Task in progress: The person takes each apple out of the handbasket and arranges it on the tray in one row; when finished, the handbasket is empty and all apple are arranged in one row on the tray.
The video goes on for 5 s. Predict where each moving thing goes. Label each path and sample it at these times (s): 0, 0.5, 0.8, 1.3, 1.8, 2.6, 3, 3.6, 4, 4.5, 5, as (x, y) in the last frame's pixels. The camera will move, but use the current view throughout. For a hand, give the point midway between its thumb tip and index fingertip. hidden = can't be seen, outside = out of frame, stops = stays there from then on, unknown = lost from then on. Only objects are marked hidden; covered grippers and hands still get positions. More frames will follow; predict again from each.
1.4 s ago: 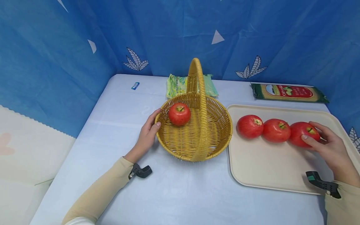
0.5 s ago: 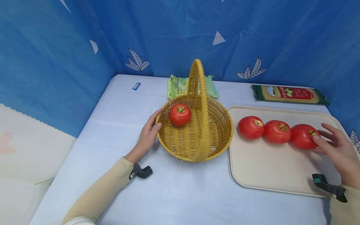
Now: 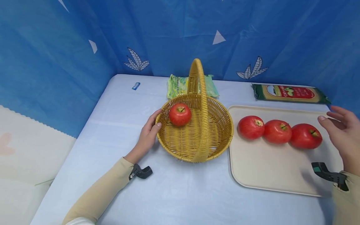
right hand: (331, 111) (257, 98) (222, 102) (187, 100) (178, 107) (175, 111) (175, 112) stops

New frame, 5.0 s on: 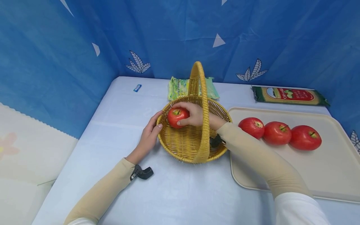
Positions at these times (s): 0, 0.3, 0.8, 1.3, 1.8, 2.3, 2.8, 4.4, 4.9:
red apple: (178, 117) (178, 118) (178, 118) (185, 112) (201, 105) (218, 102) (244, 102) hidden (343, 138)
right hand: (174, 115) (174, 115) (173, 115) (182, 109) (200, 102) (216, 99) (245, 97) unknown

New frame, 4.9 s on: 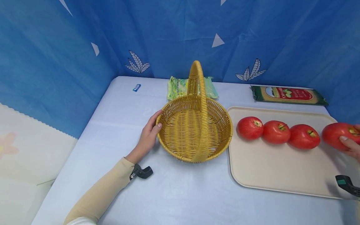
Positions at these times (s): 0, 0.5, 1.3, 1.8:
red apple: (341, 136) (336, 141) (332, 139) (332, 139)
right hand: (353, 131) (346, 136) stops

